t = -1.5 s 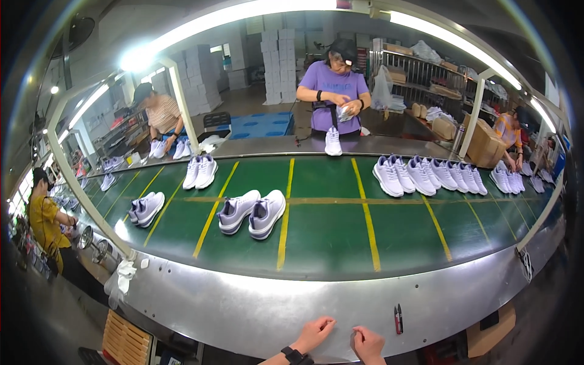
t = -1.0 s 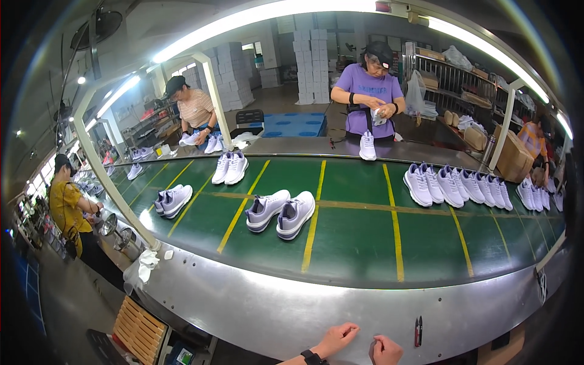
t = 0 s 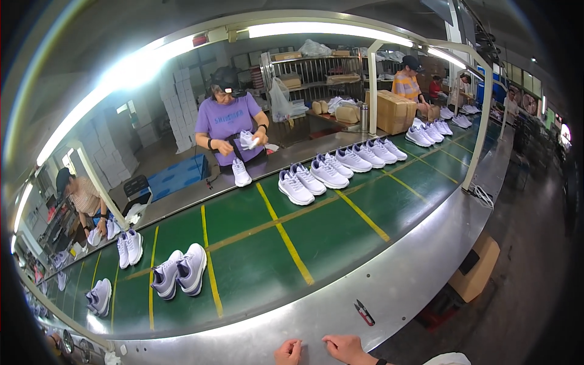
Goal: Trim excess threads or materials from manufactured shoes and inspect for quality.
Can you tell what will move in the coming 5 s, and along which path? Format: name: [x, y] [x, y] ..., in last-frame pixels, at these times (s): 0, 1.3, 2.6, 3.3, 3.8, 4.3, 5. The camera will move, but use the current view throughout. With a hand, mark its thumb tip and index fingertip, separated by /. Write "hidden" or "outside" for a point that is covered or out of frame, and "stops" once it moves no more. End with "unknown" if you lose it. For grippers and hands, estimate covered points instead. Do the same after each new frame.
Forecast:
lavender sneaker, right foot: [295, 188] [293, 188] [339, 284] [348, 305] [353, 304] [364, 296] [364, 296]
lavender sneaker, left foot: [309, 181] [302, 175] [308, 300] [320, 319] [321, 321] [324, 326] [337, 316]
red and black thread snips: [365, 313] [365, 313] [365, 313] [365, 313] [365, 313] [395, 294] [361, 333]
left hand: [297, 342]/[299, 340] [251, 331]/[237, 319] [273, 313]/[261, 305] [321, 334]/[306, 314] [326, 336]/[306, 318] [320, 341]/[304, 326] [333, 347]/[323, 318]
right hand: [329, 342]/[325, 340] [305, 198]/[300, 185] [342, 315]/[335, 322] [364, 321]/[349, 312] [362, 322]/[364, 299] [392, 298]/[395, 284] [363, 336]/[361, 320]

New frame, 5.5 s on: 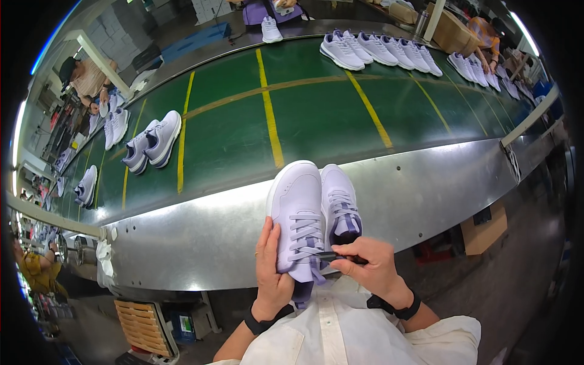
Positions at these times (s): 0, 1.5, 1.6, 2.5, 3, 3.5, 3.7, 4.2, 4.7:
lavender sneaker, right foot: [340, 210] [340, 210] [340, 210] [340, 210] [296, 238] [299, 257] [310, 251] [320, 249] [324, 251]
lavender sneaker, left foot: [298, 226] hidden hidden [243, 225] [243, 227] [245, 232] stops
red and black thread snips: [338, 257] hidden hidden [369, 237] stops
left hand: [282, 265]/[279, 226] [282, 236]/[276, 234] [282, 236]/[276, 234] [256, 261]/[252, 249] [272, 264]/[260, 238] [279, 272]/[280, 234] [289, 277]/[288, 243] [290, 277]/[294, 245] [294, 284]/[296, 253]
right hand: [332, 265]/[336, 249] [283, 204]/[283, 194] [283, 205]/[283, 194] [365, 242]/[372, 227] [313, 254]/[325, 230] [302, 293]/[310, 273] [307, 288]/[312, 276] [331, 266]/[335, 261] [323, 264]/[329, 255]

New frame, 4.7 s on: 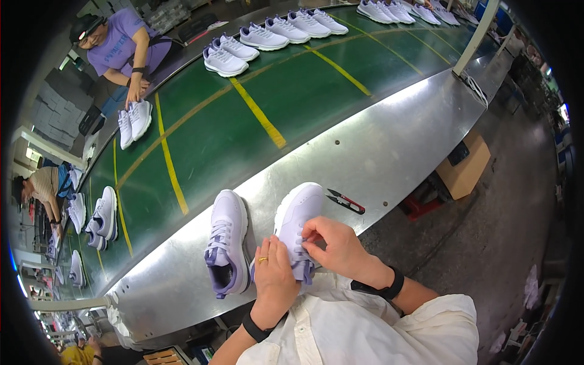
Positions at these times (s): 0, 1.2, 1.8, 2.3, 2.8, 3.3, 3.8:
lavender sneaker, right foot: [296, 229] [301, 231] [289, 236] [305, 243] [304, 240] [313, 247] [275, 239]
left hand: [291, 272]/[280, 242] [294, 261]/[278, 233] [289, 270]/[271, 252] [291, 272]/[282, 250] [292, 271]/[280, 251] [305, 279]/[296, 258] [272, 252]/[257, 243]
right hand: [306, 243]/[307, 232] [341, 198]/[340, 185] [305, 248]/[310, 239] [326, 255]/[329, 238] [323, 243]/[327, 231] [325, 245]/[323, 232] [316, 206]/[314, 193]

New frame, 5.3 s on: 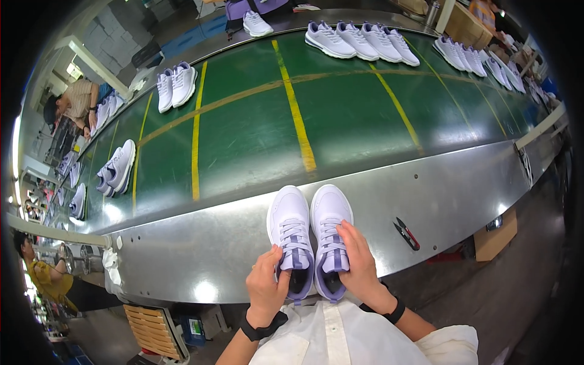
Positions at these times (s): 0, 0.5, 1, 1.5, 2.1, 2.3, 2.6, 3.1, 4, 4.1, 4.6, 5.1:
lavender sneaker, right foot: [332, 240] [333, 238] [334, 238] [335, 230] [256, 111] stops
lavender sneaker, left foot: [291, 241] [293, 240] [292, 242] [292, 224] [227, 118] [229, 123] stops
lavender sneaker, right foot: [329, 41] [329, 41] [329, 41] [329, 41] [329, 41] [329, 41] [329, 41] [329, 41] [329, 41] [324, 34] [338, 83] [401, 197]
lavender sneaker, left foot: [357, 42] [357, 42] [357, 42] [357, 42] [357, 42] [357, 42] [357, 42] [357, 42] [357, 42] [357, 40] [356, 61] [370, 182]
left hand: [284, 266]/[278, 250] [286, 266]/[280, 251] [296, 285]/[279, 266] [335, 281]/[318, 258] [261, 142]/[246, 125] [288, 177]/[278, 156] [276, 179]/[265, 170] [258, 184]/[242, 174] [254, 208]/[241, 192] [254, 208]/[241, 192] [261, 201]/[245, 186] [318, 174]/[310, 162]
right hand: [341, 259]/[340, 228] [344, 261]/[343, 232] [336, 260]/[354, 225] [353, 253]/[367, 225] [395, 240]/[405, 225] [393, 242]/[403, 226] [399, 236]/[407, 221] [423, 198]/[426, 181] [322, 52]/[334, 32] [322, 51]/[332, 36] [347, 99]/[340, 84] [392, 217]/[376, 218]

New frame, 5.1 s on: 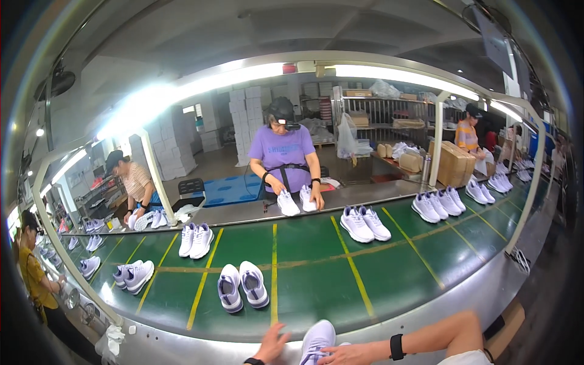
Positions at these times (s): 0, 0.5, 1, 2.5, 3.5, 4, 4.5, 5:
lavender sneaker, right foot: [343, 354] outside outside outside [375, 359] stops
lavender sneaker, left foot: [318, 344] [317, 362] outside outside outside outside outside outside
red and black thread snips: outside outside outside outside [383, 363] outside [390, 362] [410, 348]
left hand: [288, 337]/[286, 328] [326, 361]/[328, 351] outside outside outside outside outside outside
right hand: outside outside outside outside outside/[380, 360] outside outside/[388, 359] [405, 362]/[409, 350]

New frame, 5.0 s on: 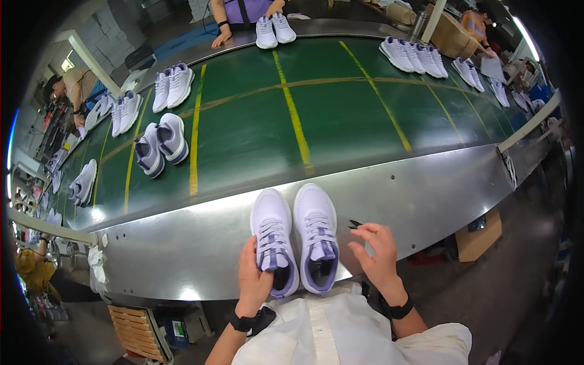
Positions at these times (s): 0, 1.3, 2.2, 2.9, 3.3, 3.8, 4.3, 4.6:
lavender sneaker, right foot: [317, 237] [317, 237] [317, 237] [317, 237] [339, 229] [341, 230] [341, 227] [342, 224]
lavender sneaker, left foot: [274, 242] [320, 222] [320, 222] [320, 222] [326, 227] [309, 228] stops
red and black thread snips: [360, 226] [383, 227] stops
left hand: [270, 260]/[254, 238] [292, 250]/[292, 235] [317, 233]/[310, 229] [319, 235]/[312, 231] [319, 246]/[316, 241] [297, 266]/[285, 247] [296, 265]/[290, 244] [298, 263]/[288, 238]
right hand: [352, 246]/[357, 230] [324, 240]/[325, 225] [326, 238]/[327, 226] [335, 245]/[338, 234] [354, 245]/[356, 228] [351, 258]/[358, 235] [348, 252]/[351, 237] [338, 243]/[333, 234]

